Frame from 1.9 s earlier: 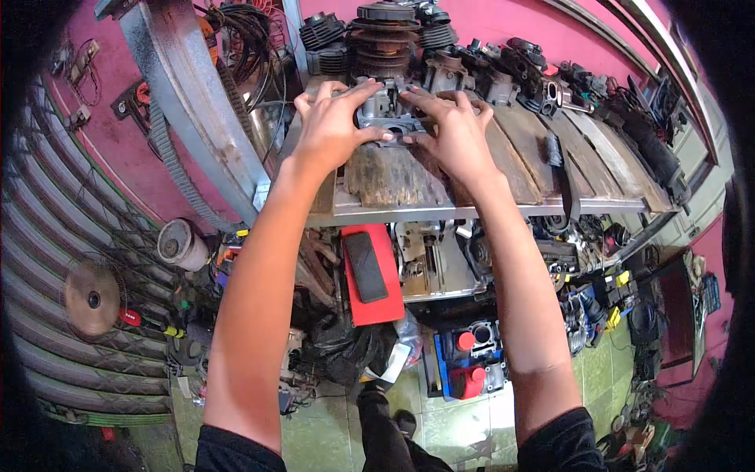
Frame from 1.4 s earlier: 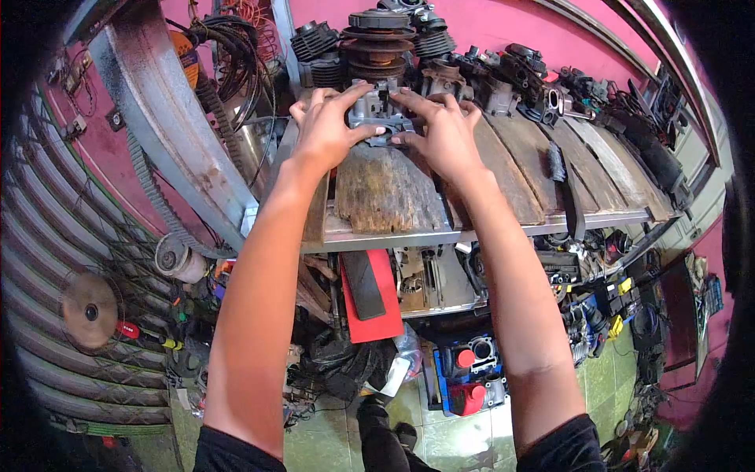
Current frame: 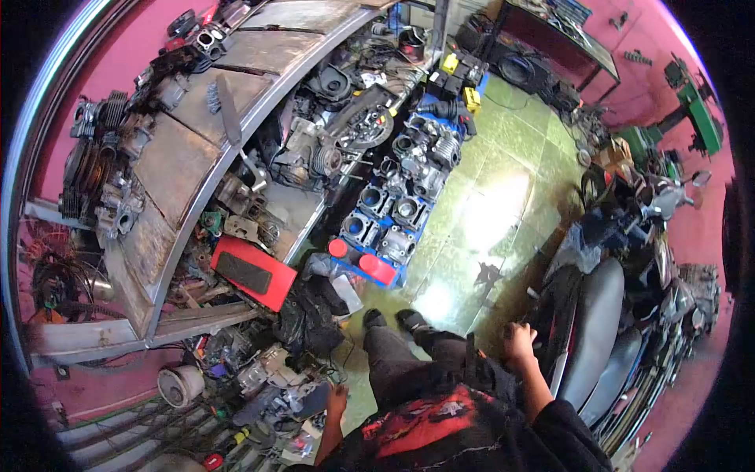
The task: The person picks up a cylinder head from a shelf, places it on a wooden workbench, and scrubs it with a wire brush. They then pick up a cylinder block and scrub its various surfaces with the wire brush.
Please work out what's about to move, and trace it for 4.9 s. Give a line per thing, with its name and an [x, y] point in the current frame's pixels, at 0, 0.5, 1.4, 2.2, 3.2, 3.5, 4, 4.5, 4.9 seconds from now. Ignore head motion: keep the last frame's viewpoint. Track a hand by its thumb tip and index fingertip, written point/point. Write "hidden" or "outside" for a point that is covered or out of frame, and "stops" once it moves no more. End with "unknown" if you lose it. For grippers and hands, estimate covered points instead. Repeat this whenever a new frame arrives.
gray finned cylinder block: [396, 244] [396, 244] [400, 239] [400, 242] [420, 223] [428, 208] [355, 212] [174, 244] [137, 216]
left hand: [345, 386]/[345, 387] [331, 336]/[326, 330] [385, 252]/[387, 241] [396, 253]/[393, 242] [414, 235]/[413, 219] [420, 232]/[420, 207] [354, 263]/[341, 219] [190, 277]/[158, 254] [145, 225]/[118, 212]
right hand: [506, 338]/[508, 330] [481, 349]/[484, 340] [400, 262]/[406, 237] [402, 262]/[408, 236] [418, 256]/[428, 222] [429, 246]/[437, 207] [377, 262]/[376, 215] [203, 276]/[174, 240] [155, 229]/[136, 195]

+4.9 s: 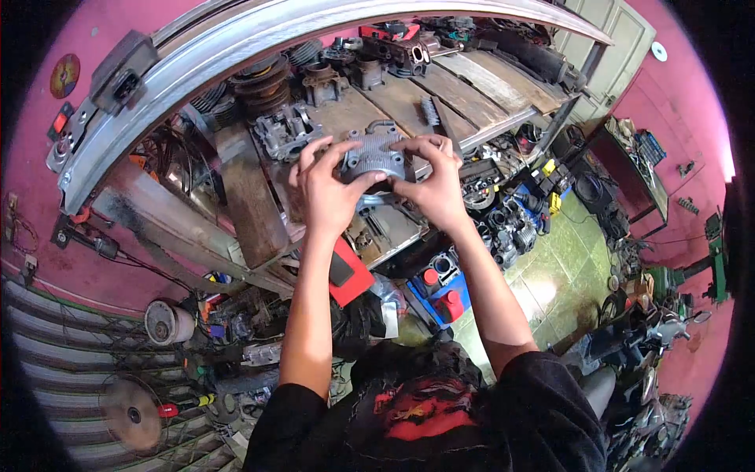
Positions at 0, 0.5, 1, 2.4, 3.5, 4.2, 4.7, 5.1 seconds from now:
gray finned cylinder block: [374, 163] [382, 146] [388, 145] [384, 150] [388, 151] [384, 148] stops
wooden-handled wire brush: [438, 122] [438, 122] [443, 125] [416, 134] [404, 118] [392, 120] [417, 129] [430, 166]
left hand: [374, 175]/[355, 146] [386, 153]/[370, 132] [392, 148]/[374, 135] [378, 152]/[354, 135] stops
right hand: [395, 186]/[396, 149] [395, 159]/[401, 133] [446, 159]/[455, 135] [446, 192]/[433, 153] [433, 162]/[414, 130] [427, 157]/[408, 126] [450, 170]/[436, 136] [459, 224]/[450, 186]

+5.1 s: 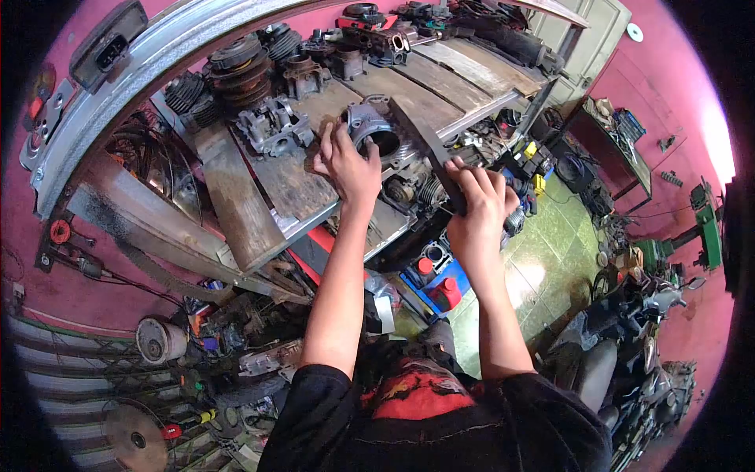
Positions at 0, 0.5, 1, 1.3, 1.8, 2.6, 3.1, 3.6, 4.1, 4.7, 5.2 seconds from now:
gray finned cylinder block: [373, 133] [373, 136] [383, 139] [375, 134] [377, 130] [374, 134] [391, 123] [395, 123] [396, 121] [400, 122] [400, 116]
wooden-handled wire brush: [427, 147] [410, 127] [385, 102] [422, 133] [432, 167] [418, 122] [439, 116] [436, 106] [441, 111] [476, 140] [468, 131]
left hand: [370, 142]/[344, 122] [371, 145]/[345, 123] [372, 143]/[346, 123] [370, 139]/[347, 124] [370, 141]/[347, 122] [368, 142]/[344, 124] [385, 132]/[363, 114] [387, 130]/[362, 114] [388, 132]/[362, 112] [399, 132]/[384, 97] [413, 126]/[377, 93]
right hand: [461, 204]/[450, 165] [445, 187]/[426, 145] [435, 135]/[405, 111] [447, 198]/[439, 160] [448, 226]/[447, 194] [442, 185]/[437, 142] [458, 173]/[457, 137] [460, 163]/[457, 125] [465, 171]/[462, 129] [497, 199]/[499, 164] [492, 198]/[491, 154]

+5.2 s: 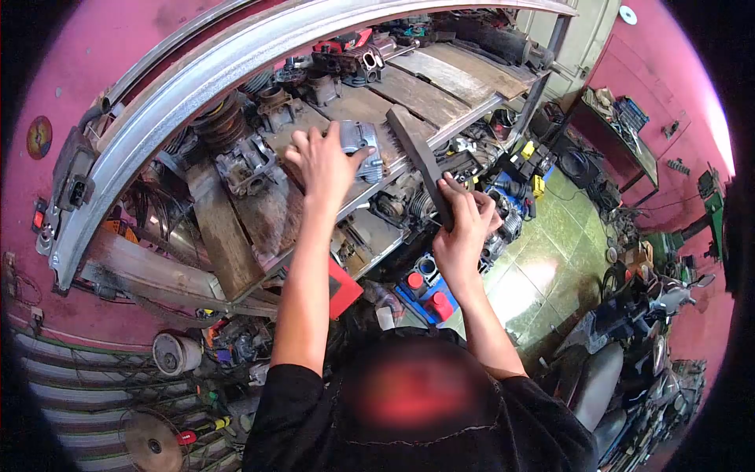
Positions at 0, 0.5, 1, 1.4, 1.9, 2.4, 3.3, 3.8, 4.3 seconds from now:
wooden-handled wire brush: [420, 160] [366, 121] [371, 120] [382, 158] [372, 142] [374, 129] [373, 142] [374, 160] [359, 164]
left hand: [371, 157]/[334, 128] [367, 162]/[328, 123] [367, 162]/[328, 123] [370, 163]/[327, 124] [369, 161]/[329, 123] [365, 161]/[327, 124] [367, 161]/[329, 122] [360, 161]/[327, 125] [347, 166]/[328, 134]
right hand: [451, 227]/[444, 184] [386, 167]/[380, 138] [394, 166]/[385, 137] [411, 221]/[399, 185] [397, 190]/[387, 161] [395, 176]/[387, 149] [397, 192]/[387, 164] [394, 220]/[387, 189] [395, 221]/[376, 187]

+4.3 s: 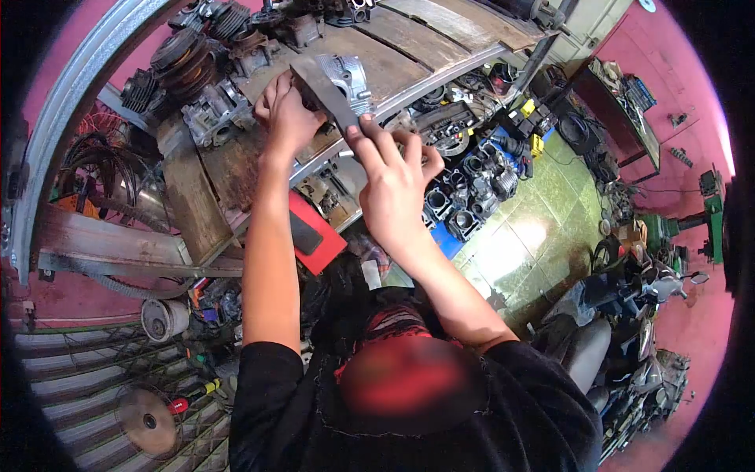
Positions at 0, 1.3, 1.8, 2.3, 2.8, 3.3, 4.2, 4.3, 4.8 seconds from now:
wooden-handled wire brush: [334, 101] [350, 74] [371, 97] [370, 112] [375, 112] [371, 106] [371, 79] [363, 56] [374, 93]
left hand: [325, 108]/[303, 73] [344, 107]/[281, 76] [331, 107]/[279, 79] stops
right hand: [378, 170]/[354, 129] [372, 128]/[367, 98] [396, 177]/[389, 132] [393, 184]/[385, 147] [390, 183]/[385, 150] [383, 173]/[380, 143] [388, 153]/[384, 116] [383, 131]/[378, 93] [389, 166]/[386, 131]

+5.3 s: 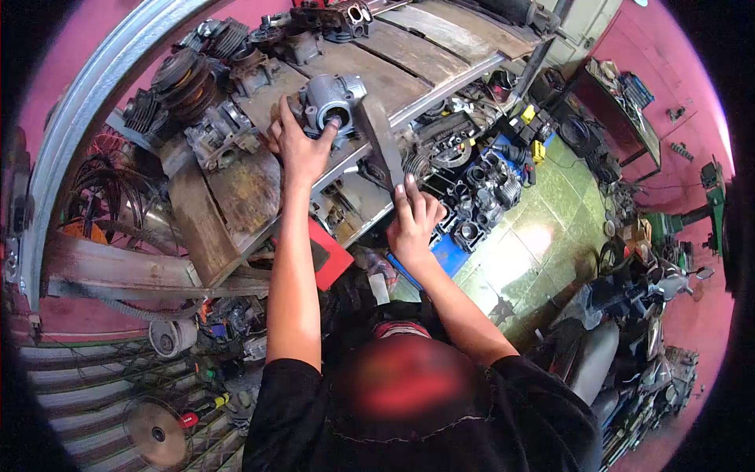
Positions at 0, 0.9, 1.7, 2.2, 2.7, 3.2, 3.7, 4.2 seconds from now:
wooden-handled wire brush: [385, 145] [358, 85] [384, 138] [380, 130] [401, 137] [392, 130] [381, 113] [373, 91]
left hand: [337, 125]/[282, 96] [338, 125]/[281, 96] [350, 162]/[281, 95] [349, 155]/[280, 95] [331, 136]/[287, 92] [358, 125]/[307, 114] [357, 140]/[315, 91] [339, 131]/[318, 95]
right hand: [399, 212]/[398, 184] [375, 166]/[369, 126] [399, 205]/[396, 175] [395, 198]/[389, 168] [423, 197]/[420, 173] [416, 199]/[411, 161] [396, 192]/[390, 151] [393, 172]/[386, 124]

